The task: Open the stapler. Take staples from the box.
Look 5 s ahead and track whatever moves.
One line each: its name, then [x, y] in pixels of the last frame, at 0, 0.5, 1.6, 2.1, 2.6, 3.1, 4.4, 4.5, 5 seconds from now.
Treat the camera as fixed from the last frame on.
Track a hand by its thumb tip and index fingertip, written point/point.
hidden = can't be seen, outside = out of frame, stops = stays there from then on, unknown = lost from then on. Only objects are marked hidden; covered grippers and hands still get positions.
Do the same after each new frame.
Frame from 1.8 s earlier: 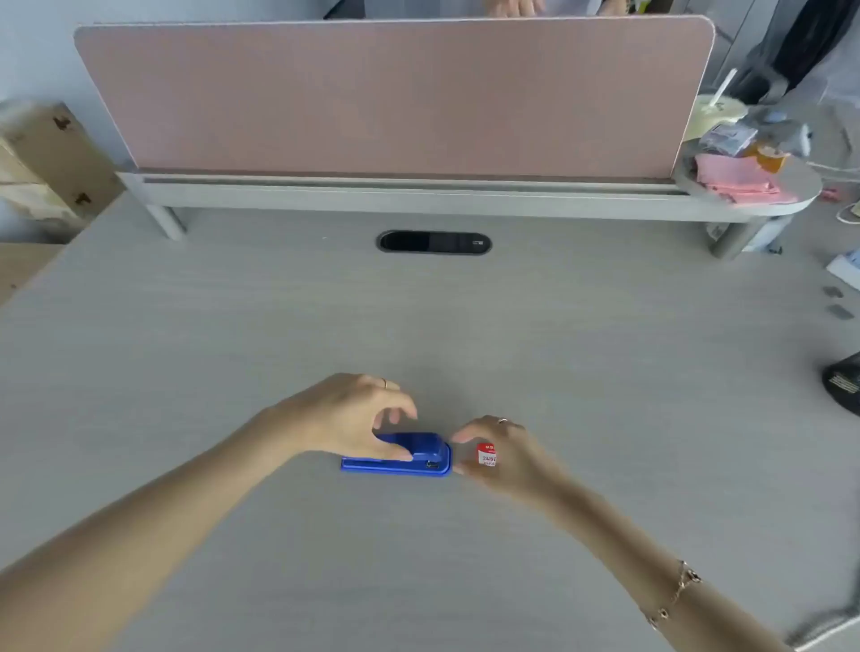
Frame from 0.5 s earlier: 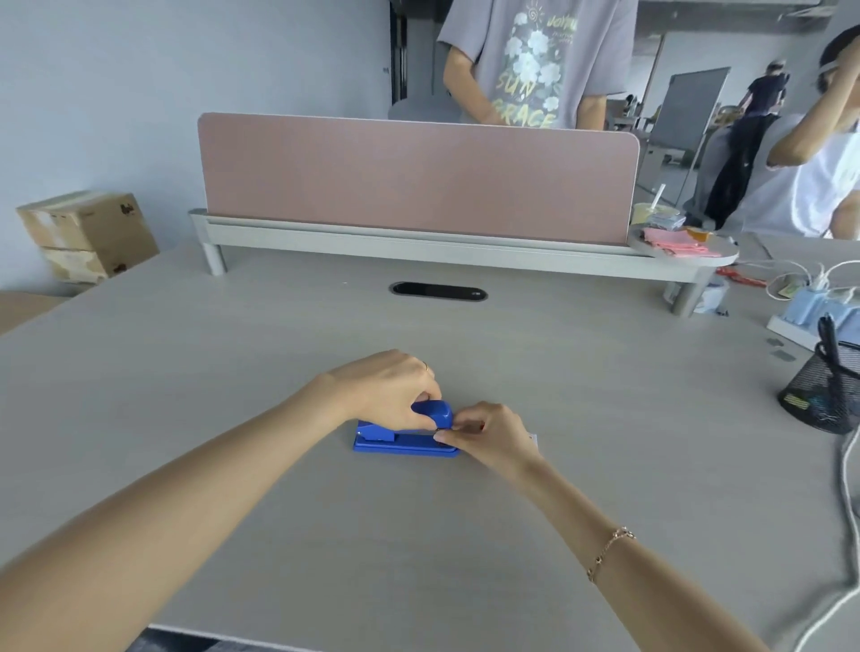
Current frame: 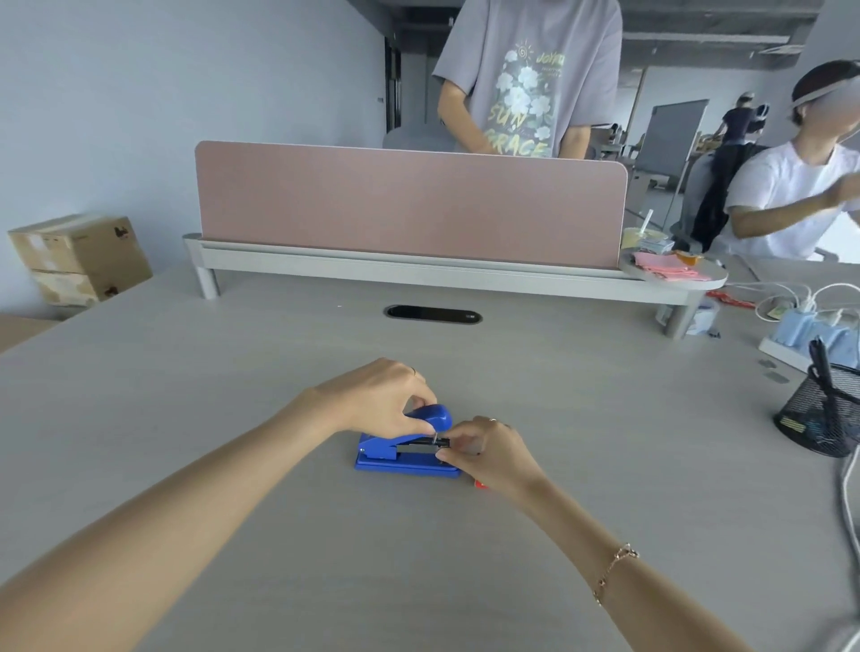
blue stapler: [407, 446] [395, 449] [345, 463] [349, 463] [398, 482] stops
red and white staple box: [481, 483] [481, 483] [481, 483] [481, 483] [481, 483] [518, 470] [542, 476] stops
left hand: [435, 422]/[429, 419] [412, 409]/[433, 381] [295, 455]/[297, 438] [298, 455]/[300, 436] [396, 433]/[398, 404] [491, 480]/[487, 442] [500, 476]/[491, 451] stops
right hand: [436, 450]/[433, 445] [443, 447]/[443, 440] [444, 450]/[444, 455] [443, 451]/[442, 450] [484, 464]/[491, 442] [522, 487]/[525, 452] [549, 484]/[551, 453] [550, 486]/[552, 457] [557, 482]/[558, 453]

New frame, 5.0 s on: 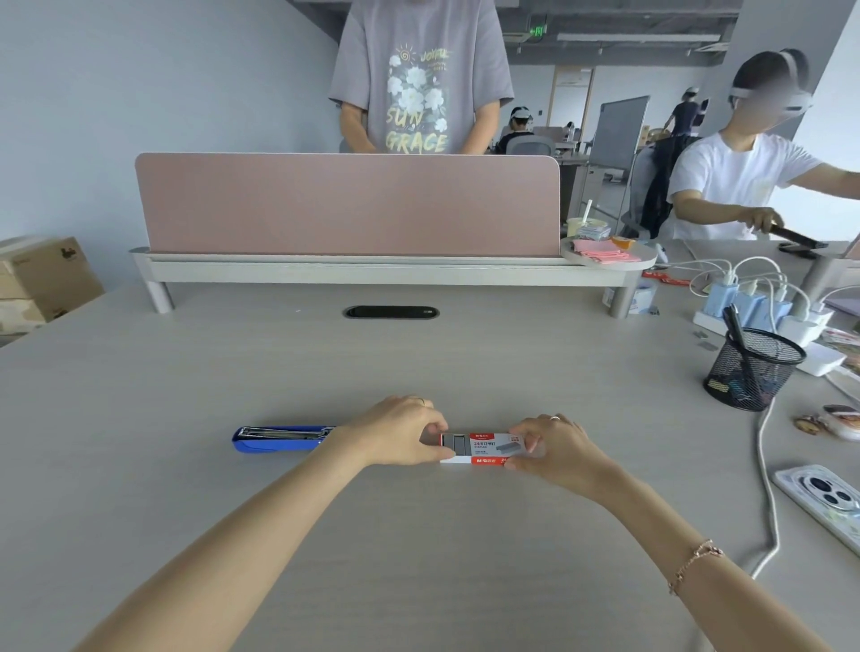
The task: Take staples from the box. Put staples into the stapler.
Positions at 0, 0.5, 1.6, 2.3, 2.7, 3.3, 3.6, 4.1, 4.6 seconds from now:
strip of metal staples: hidden hidden [446, 442] [457, 427] [455, 427] [416, 418] [393, 426] stops
left hand: [453, 451]/[445, 432] [452, 448]/[448, 437] [451, 425]/[441, 431] [454, 411]/[449, 420] [451, 413]/[446, 422] [412, 420]/[408, 412] [387, 428]/[383, 422] [384, 435]/[380, 428] [378, 436]/[382, 426]
right hand: [506, 457]/[507, 430] [499, 450]/[494, 418] [496, 451]/[490, 431] [462, 432]/[467, 428] [459, 431]/[461, 424] [424, 415]/[424, 409] [401, 421]/[401, 419] stops

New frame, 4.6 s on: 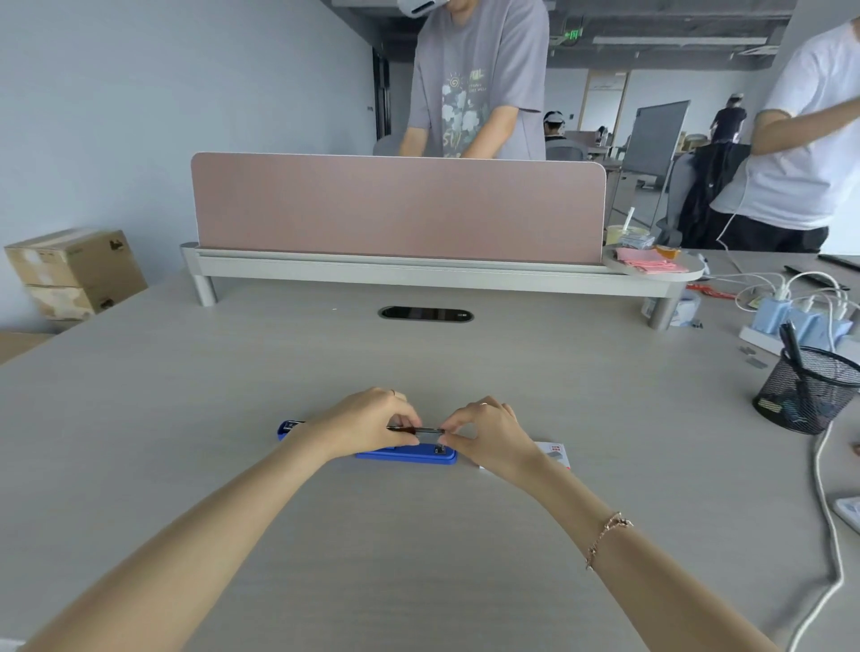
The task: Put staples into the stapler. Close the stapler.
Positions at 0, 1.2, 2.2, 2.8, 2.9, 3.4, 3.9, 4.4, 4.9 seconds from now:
blue stapler: [387, 452] [368, 442] [408, 440] stops
left hand: [419, 437]/[421, 428] [311, 418]/[320, 406] [430, 436]/[433, 417] [392, 440]/[398, 424] [390, 441]/[398, 426] [391, 440]/[399, 427] [391, 442]/[399, 424] [383, 443]/[395, 422] [377, 448]/[392, 428]
right hand: [440, 428]/[439, 425] [440, 455]/[443, 443] [446, 456]/[452, 451] [447, 455]/[456, 450] [439, 448]/[443, 433] [431, 427]/[433, 420] [434, 436]/[437, 429] [436, 445]/[433, 426] [443, 465]/[440, 440]

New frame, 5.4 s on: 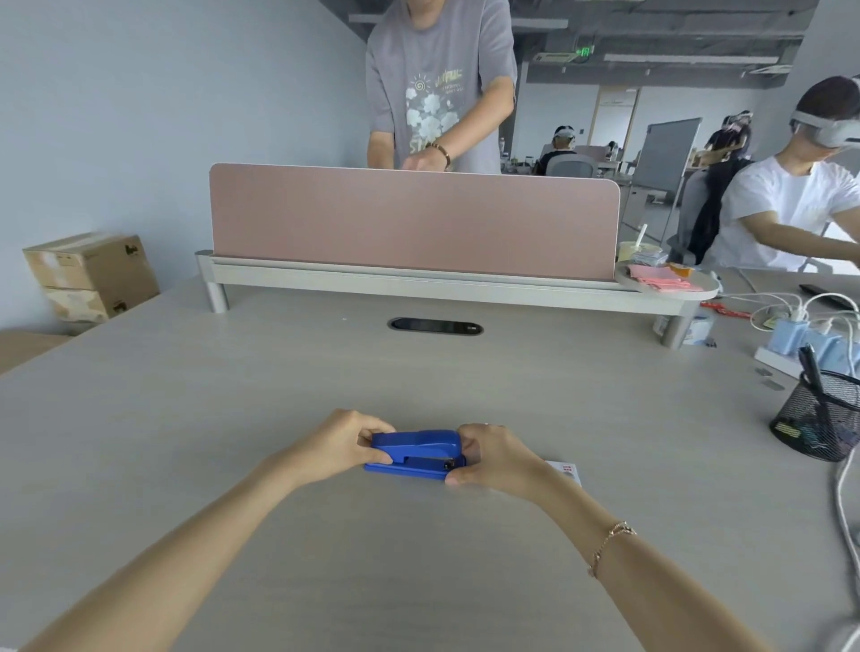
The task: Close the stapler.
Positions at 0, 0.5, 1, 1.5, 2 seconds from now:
blue stapler: [415, 453] [424, 410] [447, 346] [452, 332] [453, 330]
left hand: [384, 462]/[399, 444] [395, 419]/[410, 403] [426, 354]/[437, 344] [435, 339]/[441, 332] [436, 339]/[442, 329]
right hand: [449, 479]/[447, 456] [457, 430]/[453, 411] [474, 362]/[471, 349] [474, 344]/[473, 334] [474, 343]/[472, 333]

